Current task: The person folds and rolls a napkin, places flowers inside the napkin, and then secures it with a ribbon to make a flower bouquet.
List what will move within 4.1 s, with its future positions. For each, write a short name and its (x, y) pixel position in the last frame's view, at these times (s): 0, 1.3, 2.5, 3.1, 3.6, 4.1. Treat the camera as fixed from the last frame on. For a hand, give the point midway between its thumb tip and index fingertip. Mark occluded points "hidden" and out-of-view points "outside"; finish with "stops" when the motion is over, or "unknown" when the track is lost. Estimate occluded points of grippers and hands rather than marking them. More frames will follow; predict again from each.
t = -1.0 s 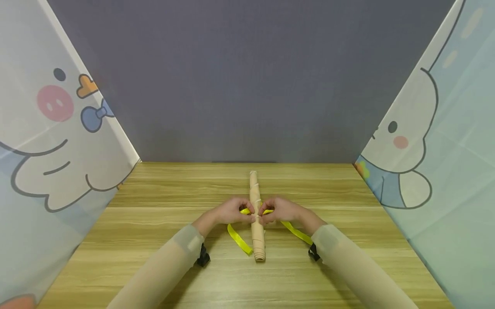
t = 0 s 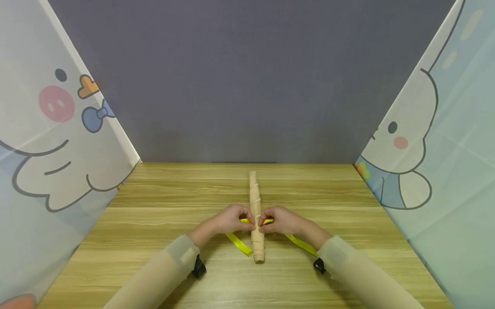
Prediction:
yellow ribbon: (247, 221) (262, 210) stops
left hand: (253, 232) (221, 209) (217, 210) (214, 210) (211, 211) (210, 211)
right hand: (259, 233) (293, 218) (305, 213) (310, 215) (309, 215) (313, 218)

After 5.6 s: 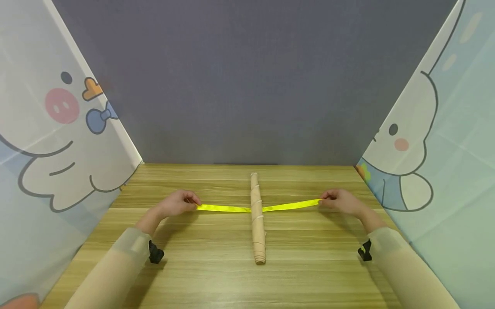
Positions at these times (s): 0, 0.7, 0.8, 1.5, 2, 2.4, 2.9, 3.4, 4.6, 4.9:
yellow ribbon: (263, 209) (263, 208) (263, 208) (264, 205) (260, 190) (259, 190) (258, 191) (257, 196) (258, 203) (259, 203)
left hand: (195, 210) (198, 186) (201, 184) (240, 175) (257, 180) (257, 180) (258, 184) (252, 182) (235, 183) (234, 183)
right hand: (323, 205) (320, 193) (318, 192) (289, 182) (267, 184) (263, 185) (263, 183) (265, 184) (287, 185) (286, 182)

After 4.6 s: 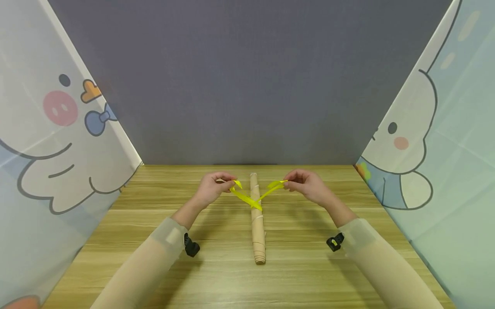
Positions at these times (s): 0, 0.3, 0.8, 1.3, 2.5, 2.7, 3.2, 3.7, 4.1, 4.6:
left hand: (234, 183) (233, 183) (231, 182) (216, 189) (224, 196) (230, 191) (242, 188) (252, 197) (255, 204) (254, 204)
right hand: (286, 185) (284, 182) (285, 181) (296, 186) (291, 183) (287, 182) (283, 181) stops

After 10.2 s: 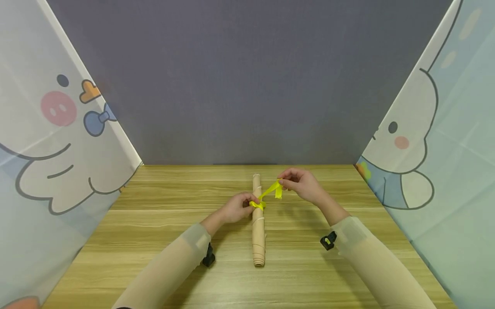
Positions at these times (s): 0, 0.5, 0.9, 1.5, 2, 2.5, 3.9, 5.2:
left hand: (256, 210) (257, 213) (255, 214) (249, 206) (246, 209) (242, 208) (219, 212) (217, 213)
right hand: (280, 182) (282, 183) (286, 182) (288, 181) (290, 182) (293, 187) (301, 200) (305, 203)

